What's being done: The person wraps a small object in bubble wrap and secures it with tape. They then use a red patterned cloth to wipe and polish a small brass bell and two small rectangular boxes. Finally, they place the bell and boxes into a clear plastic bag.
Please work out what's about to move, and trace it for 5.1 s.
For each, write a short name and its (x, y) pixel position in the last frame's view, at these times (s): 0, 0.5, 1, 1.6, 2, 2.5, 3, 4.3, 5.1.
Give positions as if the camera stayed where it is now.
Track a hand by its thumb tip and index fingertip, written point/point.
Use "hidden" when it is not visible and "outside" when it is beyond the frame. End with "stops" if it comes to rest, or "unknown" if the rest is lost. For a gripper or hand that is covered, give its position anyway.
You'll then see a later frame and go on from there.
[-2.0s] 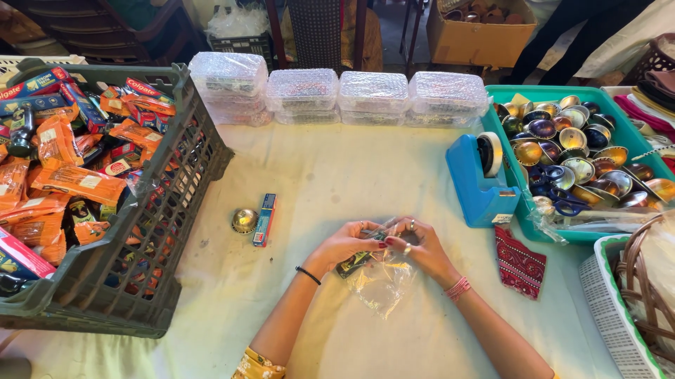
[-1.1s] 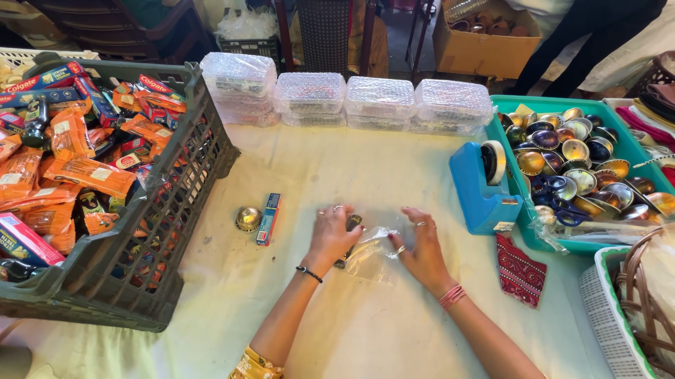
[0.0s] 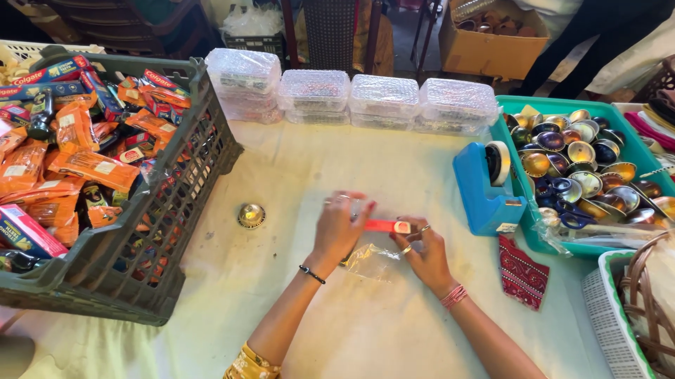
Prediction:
clear plastic bag: (371, 259) (374, 253) (385, 259) (387, 255) (386, 252) (383, 264) (385, 267) (385, 286) (390, 266)
small dark bottle with yellow label: (345, 253) (348, 248) (354, 254) (354, 253) (353, 252) (352, 254) (351, 265) (352, 272) (365, 245)
small Colgate toothpaste box: (382, 225) (419, 201) (423, 201) (421, 207) (432, 203) (431, 197) (435, 208) (379, 256) (378, 250)
left hand: (374, 208)/(364, 201) (362, 234)/(343, 219) (373, 232)/(380, 230) (377, 228)/(383, 229) (372, 226)/(379, 224) (374, 226)/(364, 200) (374, 227)/(379, 216) (379, 224)/(378, 217) (384, 253)/(389, 242)
right hand: (395, 237)/(400, 220) (432, 213)/(438, 208) (440, 212)/(443, 209) (442, 212)/(444, 204) (450, 215)/(454, 210) (441, 215)/(444, 208) (437, 217)/(436, 206) (391, 249)/(391, 225) (403, 234)/(401, 224)

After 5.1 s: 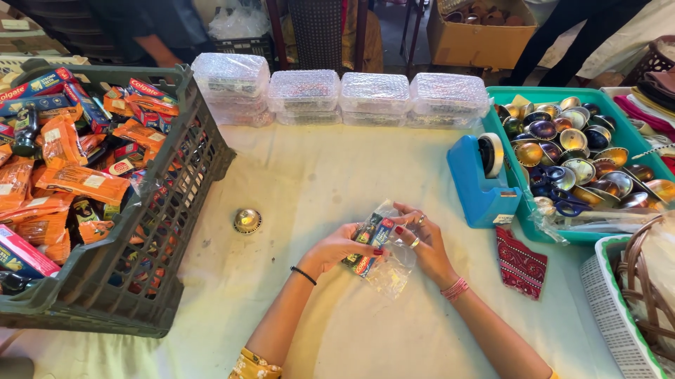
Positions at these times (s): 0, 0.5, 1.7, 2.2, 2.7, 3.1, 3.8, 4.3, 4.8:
clear plastic bag: (385, 263) (380, 257) (385, 275) (376, 276) (386, 270) (386, 269) (388, 274) (392, 267) (388, 263)
small dark bottle with yellow label: (359, 243) (356, 237) (375, 234) (345, 264) (351, 263) (351, 261) (353, 264) (374, 247) (361, 247)
small Colgate toothpaste box: (372, 247) (368, 245) (370, 261) (363, 258) (370, 259) (371, 257) (374, 261) (375, 265) (373, 251)
small brass bowl: (247, 220) (247, 220) (441, 205) (419, 207) (409, 214) (406, 216) (408, 231) stops
left hand: (379, 251)/(383, 240) (374, 250)/(371, 236) (395, 230)/(378, 192) (386, 224)/(384, 220) (389, 225)/(390, 220) (389, 220)/(390, 216) (397, 231)/(359, 200) (391, 264)/(366, 249) (388, 247)/(389, 243)
right hand: (397, 230)/(395, 220) (399, 226)/(405, 224) (451, 205)/(453, 192) (431, 210)/(424, 199) (412, 223)/(419, 208) (417, 219)/(420, 205) (415, 226)/(415, 219) (417, 228)/(413, 220) (409, 227)/(411, 218)

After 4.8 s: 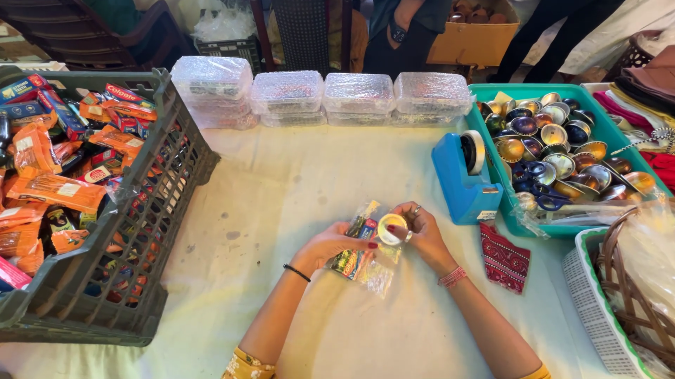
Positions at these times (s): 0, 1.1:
small brass bowl: (392, 228) (374, 262)
right hand: (393, 225)/(395, 215) (383, 235)/(386, 220)

